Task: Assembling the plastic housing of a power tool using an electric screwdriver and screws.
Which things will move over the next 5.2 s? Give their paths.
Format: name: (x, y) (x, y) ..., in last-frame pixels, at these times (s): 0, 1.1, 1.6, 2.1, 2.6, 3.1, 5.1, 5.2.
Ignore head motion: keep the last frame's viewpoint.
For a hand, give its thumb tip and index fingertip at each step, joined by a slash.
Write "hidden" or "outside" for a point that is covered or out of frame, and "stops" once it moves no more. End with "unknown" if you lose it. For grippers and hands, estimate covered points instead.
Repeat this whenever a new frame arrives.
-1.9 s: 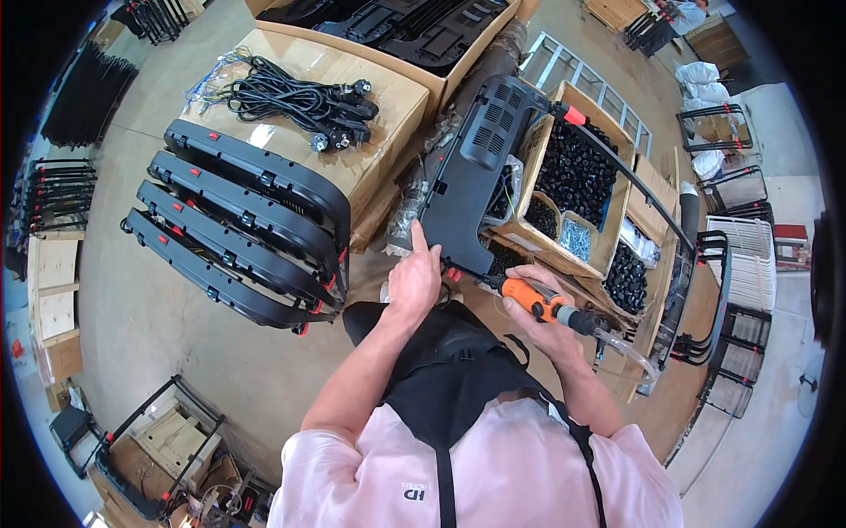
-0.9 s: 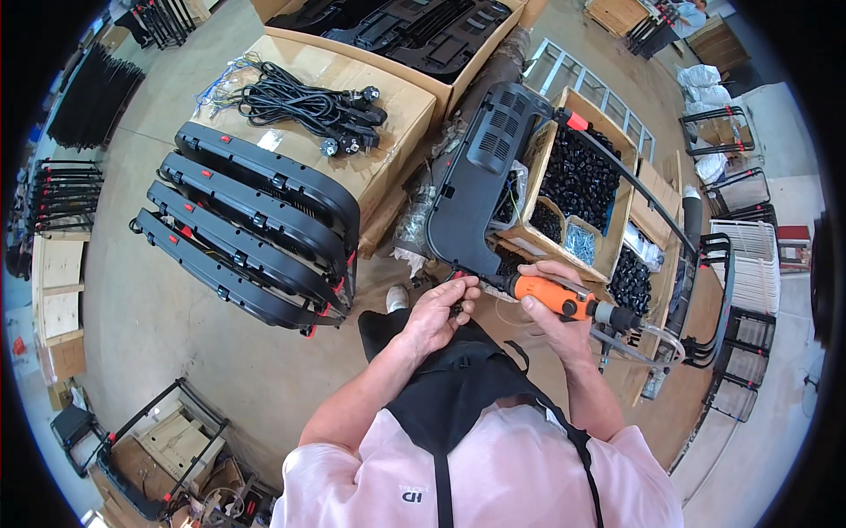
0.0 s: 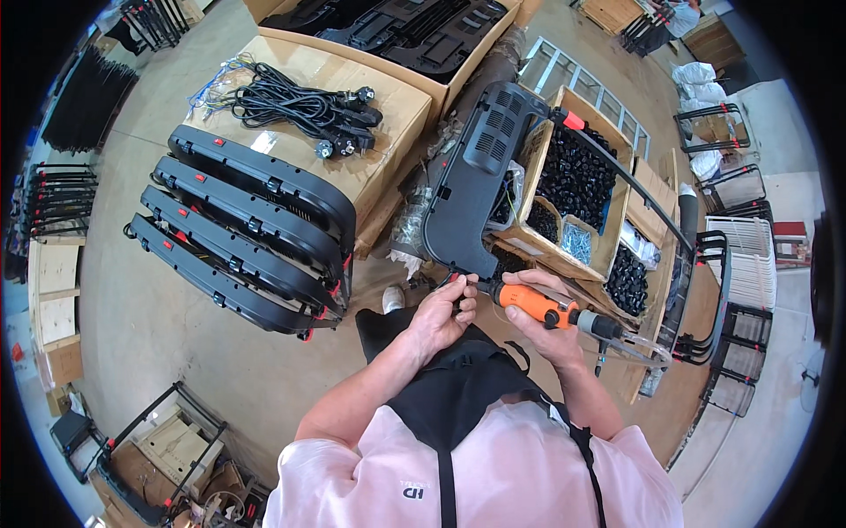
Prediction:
orange power screwdriver: (537, 305) (498, 282) (522, 269) (526, 242) (503, 215) (476, 212) (595, 98) (588, 91)
handful of black screws: (457, 305) hidden (441, 289) (444, 262) (456, 271) hidden hidden hidden
left hand: (460, 275)/(473, 278) (462, 298)/(471, 300) (444, 261)/(455, 270) (442, 232)/(451, 238) (448, 245)/(467, 250) (453, 253)/(465, 256) (545, 152)/(552, 162) (541, 150)/(547, 158)
right hand: (510, 311)/(522, 277) (473, 287)/(475, 264) (493, 275)/(502, 239) (502, 249)/(514, 211) (477, 220)/(488, 188) (452, 218)/(454, 195) (580, 98)/(582, 85) (574, 94)/(575, 82)

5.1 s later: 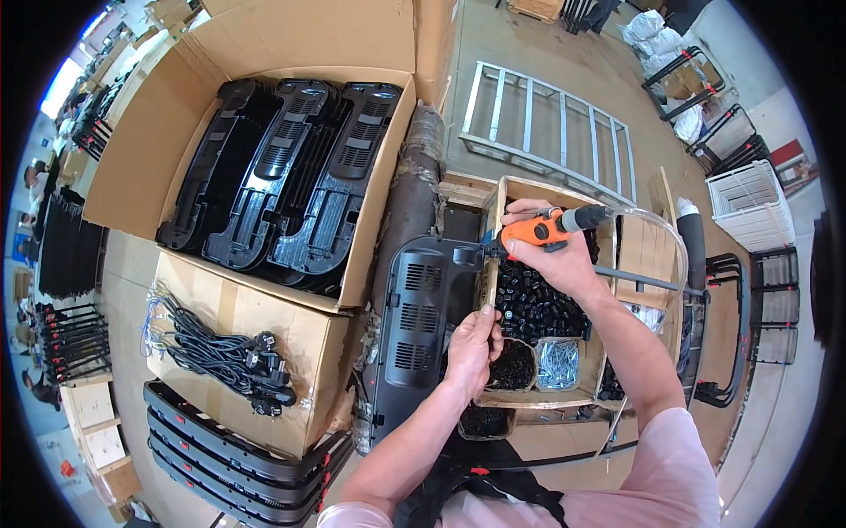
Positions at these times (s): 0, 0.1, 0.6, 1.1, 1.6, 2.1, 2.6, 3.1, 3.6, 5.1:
orange power screwdriver: (535, 231) (524, 222) (522, 227) (529, 227) (528, 235) (479, 210) (472, 213) (471, 203) (468, 206) (412, 256)
handful of black screws: hidden hidden hidden (485, 295) (470, 280) (483, 301) (471, 302) (458, 303) (446, 304) (457, 365)
left hand: (489, 309)/(500, 318) (483, 307)/(494, 311) (486, 295)/(494, 290) (471, 264)/(485, 267) (451, 251)/(464, 249) (468, 276)/(487, 270) (467, 277)/(479, 279) (452, 278)/(461, 276) (430, 274)/(444, 272) (443, 345)/(455, 340)
right hand: (513, 245)/(515, 213) (504, 240)/(504, 210) (500, 247)/(499, 227) (503, 246)/(504, 215) (499, 254)/(498, 211) (462, 232)/(459, 197) (455, 236)/(453, 212) (453, 226)/(451, 202) (454, 229)/(452, 194) (401, 275)/(397, 250)

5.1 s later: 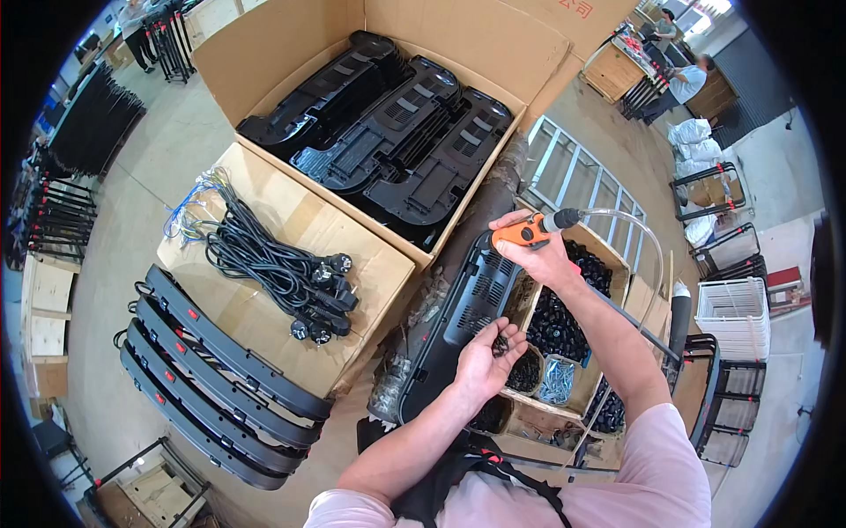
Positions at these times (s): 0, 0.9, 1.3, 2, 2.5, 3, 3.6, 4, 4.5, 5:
orange power screwdriver: (524, 232) (636, 361) (651, 413) (628, 383) (584, 332) (586, 347) stops
small black plastic clamp: hidden hidden hidden hidden hidden (545, 369) (521, 381) (517, 396) (486, 397) (394, 413)
left hand: (493, 323)/(504, 322) (498, 397)/(504, 399) (503, 411)/(489, 401) (505, 330)/(505, 317) (522, 324)/(521, 310) (547, 357)/(551, 365) (520, 380)/(521, 380) (509, 392)/(510, 393) (483, 393)/(484, 399) (404, 410)/(407, 401)
right hand: (500, 247)/(502, 227) (602, 354)/(614, 323) (632, 406)/(643, 384) (604, 378)/(609, 365) (564, 340)/(566, 335) (543, 375)/(545, 373) (548, 389)/(548, 386) (532, 400)/(532, 394) (492, 412)/(494, 400) (431, 387)/(431, 371)

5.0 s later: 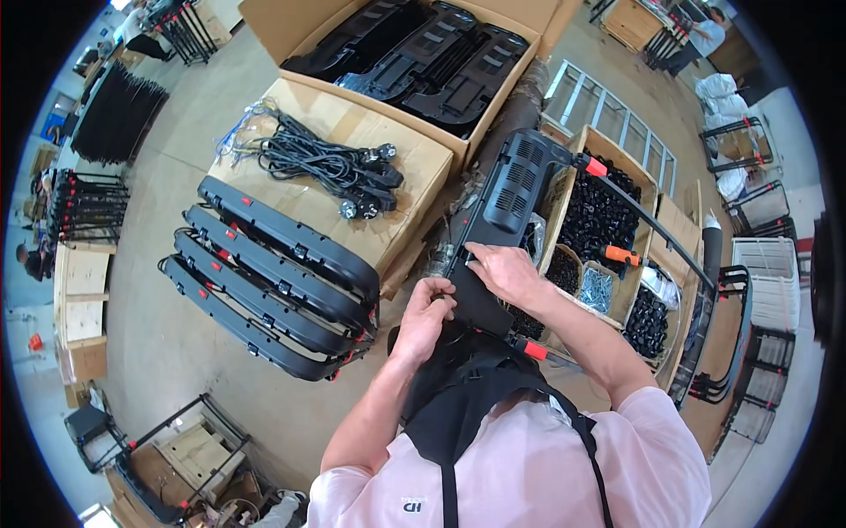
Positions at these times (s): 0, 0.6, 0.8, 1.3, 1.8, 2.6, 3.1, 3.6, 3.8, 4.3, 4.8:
small black plastic clamp: (439, 296) (461, 282) (469, 277) (488, 265) (501, 252) hidden hidden hidden hidden hidden hidden
left hand: (448, 291)/(451, 284) (447, 289)/(455, 290) (450, 281)/(453, 274) (481, 264)/(492, 264) (494, 247)/(506, 256) (492, 246)/(506, 253) (498, 255)/(510, 260) (543, 266)/(548, 274) (553, 261)/(557, 268) (549, 250)/(559, 258) (572, 263)/(577, 269)
right hand: (475, 265)/(474, 251) (475, 261)/(472, 243) (484, 254)/(479, 235) (498, 247)/(497, 230) (506, 241)/(508, 231) (505, 166)/(506, 154) (543, 184)/(545, 181) (554, 282)/(549, 274) (556, 282)/(551, 276) (574, 269)/(568, 259) (599, 252)/(598, 256)

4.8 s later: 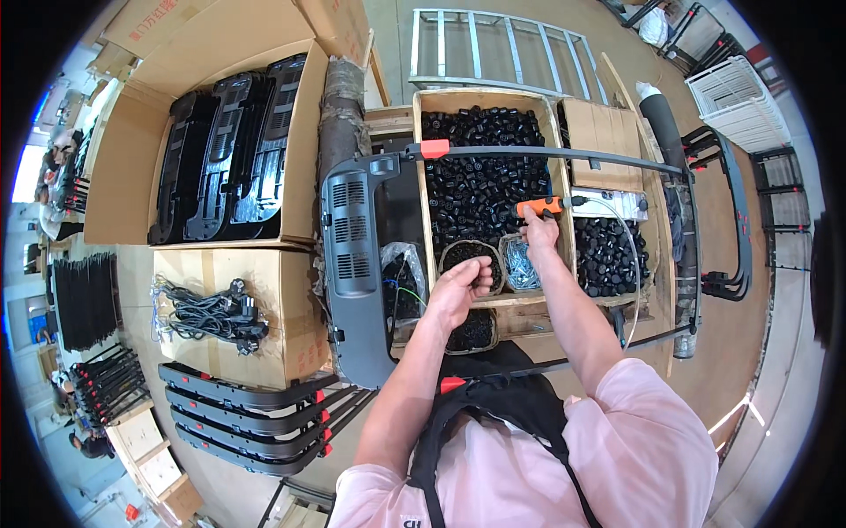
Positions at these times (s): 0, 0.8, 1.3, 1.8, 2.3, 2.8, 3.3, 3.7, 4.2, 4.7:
orange power screwdriver: (539, 207) (532, 222) (434, 271) (395, 266) (360, 229) (329, 188) (299, 186) (307, 178) (328, 238) (329, 235)
handful of black screws: (476, 279) (439, 286) (410, 270) (384, 265) (389, 256) (384, 262) (380, 268) (376, 273) (362, 258) (359, 260)
left hand: (473, 261)/(486, 261) (427, 262)/(440, 262) (388, 250)/(401, 246) (365, 246)/(377, 242) (371, 245)/(385, 237) (380, 263)/(398, 257) (378, 262)/(393, 255) (360, 250)/(374, 245) (340, 240)/(353, 233) (338, 243)/(347, 232)
right hand: (519, 210)/(524, 211) (511, 224)/(520, 194) (429, 272)/(442, 227) (396, 267)/(411, 221) (361, 230)/(372, 187) (330, 197)/(335, 162) (308, 202)/(309, 173) (314, 196)/(314, 167) (337, 243)/(338, 198) (339, 241)/(338, 198)

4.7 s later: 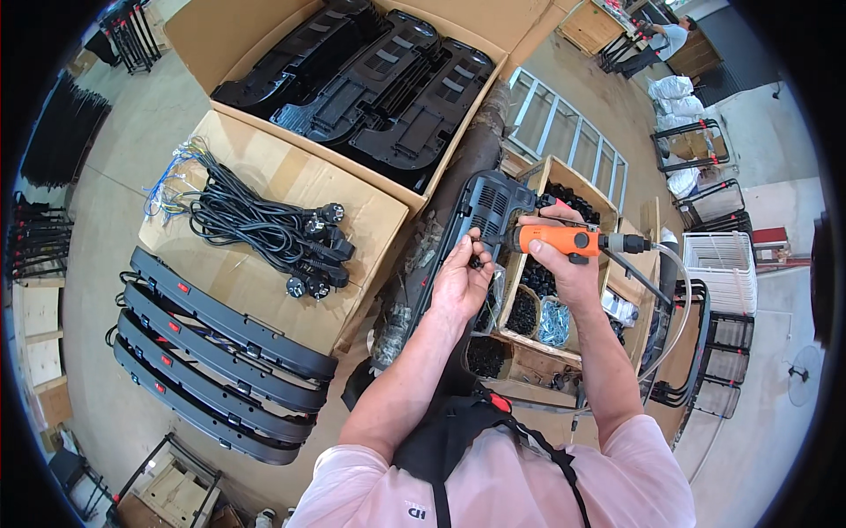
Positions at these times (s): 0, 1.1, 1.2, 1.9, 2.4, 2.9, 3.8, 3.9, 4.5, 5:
orange power screwdriver: (559, 240) (513, 200) (512, 199) (545, 326) (512, 315) (485, 319) (525, 355) (524, 356) (519, 357) (490, 356)
handful of black screws: (475, 261) hidden hidden (460, 328) hidden hidden (437, 363) (437, 362) (436, 357) (435, 353)
left hand: (464, 236)/(476, 232) (477, 308)/(489, 312) (476, 308)/(489, 313) (446, 305)/(460, 304) (457, 333)/(472, 330) (454, 344)/(470, 349) (426, 335)/(444, 346) (422, 334)/(442, 347) (432, 337)/(446, 345) (427, 331)/(435, 322)
right hand: (534, 244)/(544, 212) (485, 212)/(493, 190) (486, 212)/(493, 188) (518, 335)/(530, 296) (485, 325)/(495, 288) (459, 329)/(461, 305) (500, 367)/(508, 326) (499, 369)/(507, 329) (495, 369)/(502, 330) (463, 362)/(472, 329)

